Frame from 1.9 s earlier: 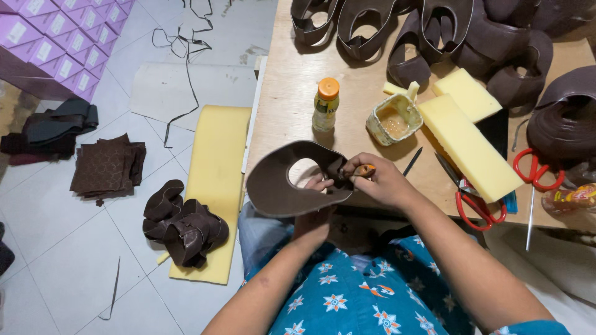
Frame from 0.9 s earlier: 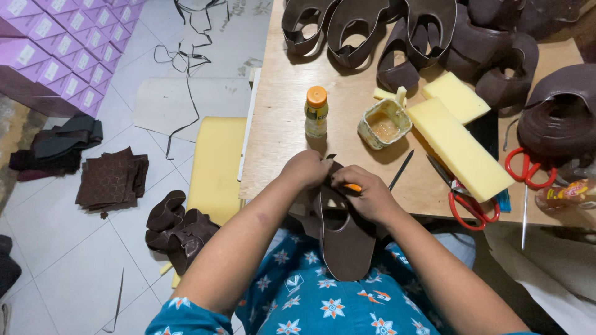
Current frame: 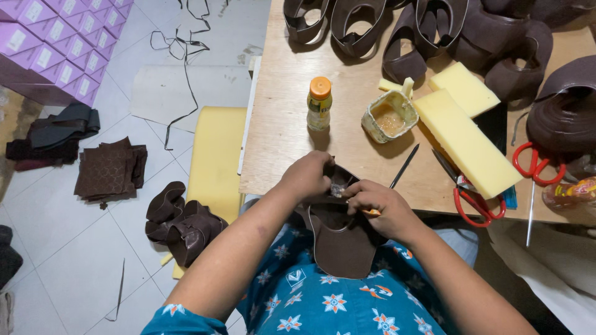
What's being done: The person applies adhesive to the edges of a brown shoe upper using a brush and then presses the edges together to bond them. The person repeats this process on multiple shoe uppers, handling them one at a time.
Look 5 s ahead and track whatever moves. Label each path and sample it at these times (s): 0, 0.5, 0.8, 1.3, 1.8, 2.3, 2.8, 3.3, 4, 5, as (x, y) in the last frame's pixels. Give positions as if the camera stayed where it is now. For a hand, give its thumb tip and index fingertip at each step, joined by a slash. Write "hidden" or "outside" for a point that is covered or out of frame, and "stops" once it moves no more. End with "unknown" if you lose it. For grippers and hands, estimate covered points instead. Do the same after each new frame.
brown shoe upper: (341, 223) (343, 216) (343, 216) (342, 217) (341, 214) (346, 211) (332, 211) (331, 212) stops
orange-handled glue brush: (361, 205) (417, 119) (398, 114) (386, 156) (349, 179) (355, 176) (362, 147) (396, 112) (346, 168) (335, 174)
left hand: (326, 180)/(330, 162) (332, 183)/(329, 154) (335, 186)/(328, 153) (335, 188)/(329, 154) (333, 186)/(327, 153) (335, 186)/(327, 149) (329, 185)/(322, 147) (330, 189)/(321, 148) (328, 189)/(320, 151) (320, 189)/(313, 153)
right hand: (362, 213)/(354, 211) (413, 125)/(418, 116) (393, 117)/(398, 107) (383, 159)/(386, 152) (348, 184)/(341, 176) (352, 184)/(346, 173) (365, 163)/(360, 154) (391, 114)/(395, 105) (343, 163)/(346, 162) (337, 179)/(332, 173)

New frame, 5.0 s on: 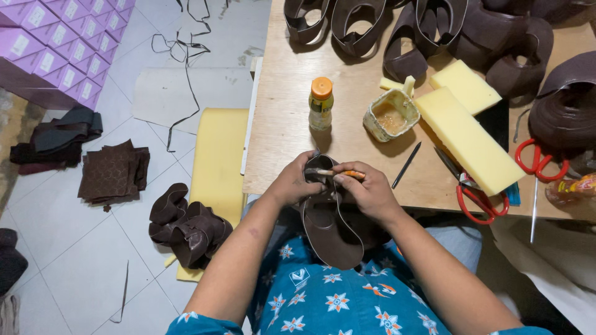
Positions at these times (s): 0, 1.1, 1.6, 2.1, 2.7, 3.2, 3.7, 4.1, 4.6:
brown shoe upper: (331, 214) (334, 210) (346, 211) (341, 213) (348, 190) (352, 193) (356, 197) (357, 195) (351, 202)
orange-handled glue brush: (337, 173) (342, 171) (371, 168) (364, 183) (415, 164) (378, 182) (414, 112) (431, 111) (376, 160)
left hand: (322, 189)/(315, 153) (325, 184)/(315, 153) (339, 178)/(324, 150) (336, 150)/(334, 155) (322, 137)/(321, 147) (327, 146)/(334, 156) (332, 146)/(340, 156) (327, 147)/(339, 159) (325, 151)/(339, 158)
right hand: (340, 178)/(334, 172) (341, 180)/(339, 167) (373, 174)/(368, 164) (365, 196)/(361, 184) (415, 176)/(417, 168) (378, 188)/(380, 183) (408, 115)/(414, 107) (427, 117)/(431, 106) (371, 175)/(372, 159)

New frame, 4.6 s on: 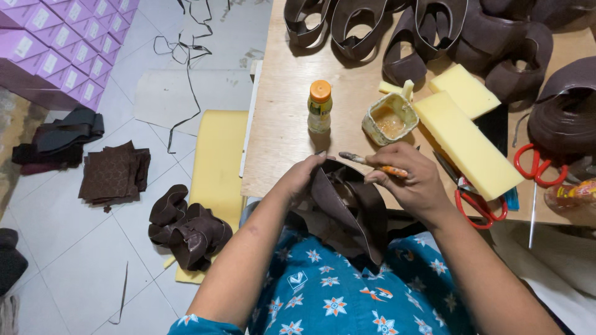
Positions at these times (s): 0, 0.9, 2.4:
brown shoe upper: (350, 205) (350, 207) (361, 176)
orange-handled glue brush: (374, 164) (352, 176) (365, 177)
left hand: (324, 154)/(339, 161) (319, 157)/(337, 165) (323, 193)/(332, 170)
right hand: (370, 179)/(371, 163) (358, 197)/(357, 190) (366, 171)/(368, 171)

